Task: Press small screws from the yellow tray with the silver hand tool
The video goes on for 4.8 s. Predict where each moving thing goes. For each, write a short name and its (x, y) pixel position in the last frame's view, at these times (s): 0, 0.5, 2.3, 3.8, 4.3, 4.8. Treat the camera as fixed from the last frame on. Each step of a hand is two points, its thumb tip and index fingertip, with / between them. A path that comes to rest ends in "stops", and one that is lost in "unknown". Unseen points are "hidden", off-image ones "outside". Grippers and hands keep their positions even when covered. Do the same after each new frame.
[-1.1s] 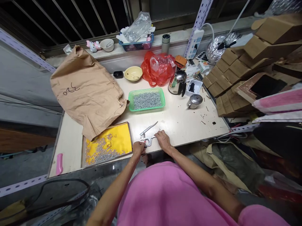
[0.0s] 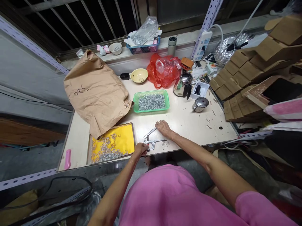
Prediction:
right hand: (160, 127)/(157, 128) (159, 143)/(155, 129) (160, 144)/(157, 133) (159, 136)/(159, 134) (159, 137)/(161, 137) (159, 141)/(159, 137)

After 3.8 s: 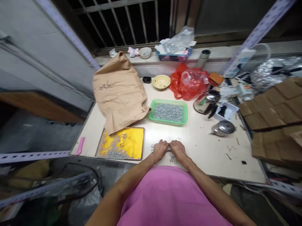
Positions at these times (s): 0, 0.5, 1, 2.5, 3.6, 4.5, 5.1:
silver hand press pliers: (160, 149) (159, 150) (159, 150) (165, 147) (168, 144) (169, 144) (171, 145)
left hand: (169, 150)/(167, 147) (166, 150)/(167, 150) (136, 155)/(138, 155) (146, 153)/(147, 152) (157, 157)/(154, 156) (163, 150)/(161, 151) (165, 148)/(164, 147)
right hand: (170, 149)/(170, 147) (169, 150)/(171, 151) (168, 154)/(169, 150) (174, 150)/(173, 140) (163, 147)/(166, 148) (166, 151)/(167, 153) (166, 151)/(167, 155)

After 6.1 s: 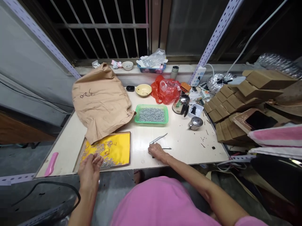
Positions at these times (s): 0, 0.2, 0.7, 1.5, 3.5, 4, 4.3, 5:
silver hand press pliers: (156, 145) (156, 148) (157, 145) (158, 145) (157, 146) (157, 149) (157, 150) (157, 152)
left hand: (97, 154)/(95, 155) (114, 157)/(112, 158) (150, 148)/(148, 150) (154, 151)/(153, 154) (151, 152)/(153, 154) (154, 156)/(155, 158) (154, 158)/(155, 159) (154, 160)/(154, 162)
right hand: (151, 151)/(150, 152) (147, 138)/(147, 138) (165, 141)/(162, 138) (171, 151)/(168, 144) (149, 151)/(146, 152) (161, 139)/(158, 140) (162, 140)/(160, 140) (163, 154)/(160, 142)

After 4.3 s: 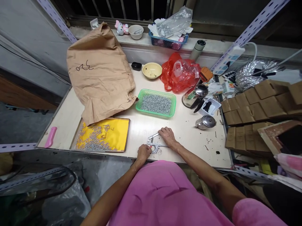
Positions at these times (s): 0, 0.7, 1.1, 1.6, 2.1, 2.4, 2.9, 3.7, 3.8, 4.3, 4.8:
left hand: (150, 151)/(150, 152) (149, 153)/(149, 155) (149, 153)/(150, 155) (151, 152)/(150, 155) (150, 151)/(151, 155) (149, 151)/(150, 154) (152, 147)/(154, 139) (157, 146)/(159, 139) (157, 146)/(159, 140) (158, 144)/(157, 145) (157, 150)/(161, 141)
right hand: (162, 134)/(159, 134) (160, 149)/(159, 136) (162, 152)/(162, 135) (161, 151)/(163, 138) (162, 151)/(163, 139) (162, 151)/(163, 140) (157, 146)/(157, 136) (159, 147)/(160, 140) (159, 147)/(161, 141) (159, 144)/(160, 144) (163, 138)/(161, 134)

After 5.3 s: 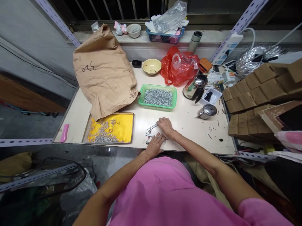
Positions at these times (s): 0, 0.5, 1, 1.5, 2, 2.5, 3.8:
silver hand press pliers: (152, 133) (149, 135) (146, 137) (146, 137) (146, 137) (146, 137) (155, 133)
small silver screw: hidden hidden hidden (104, 133) (118, 131) (113, 132) (149, 137)
left hand: (163, 152)/(166, 139) (136, 152)/(139, 149) (107, 136)/(109, 135) (107, 137)/(109, 137) (117, 131)/(118, 131) (116, 131)/(114, 132) (152, 138)/(149, 139)
right hand: (159, 126)/(158, 126) (143, 141)/(142, 142) (156, 109)/(155, 102) (157, 134)/(154, 132) (120, 131)/(120, 129) (114, 129)/(113, 129) (163, 137)/(161, 137)

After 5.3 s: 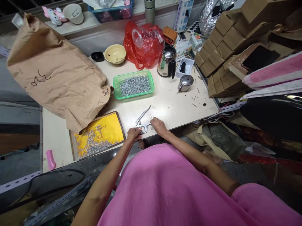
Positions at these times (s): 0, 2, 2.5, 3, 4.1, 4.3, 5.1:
right hand: (155, 124)/(151, 124) (152, 125)/(150, 115) (151, 123)/(151, 117) (153, 123)/(152, 116) (155, 126)/(155, 118) (157, 126)/(154, 120) (152, 123)/(148, 121)

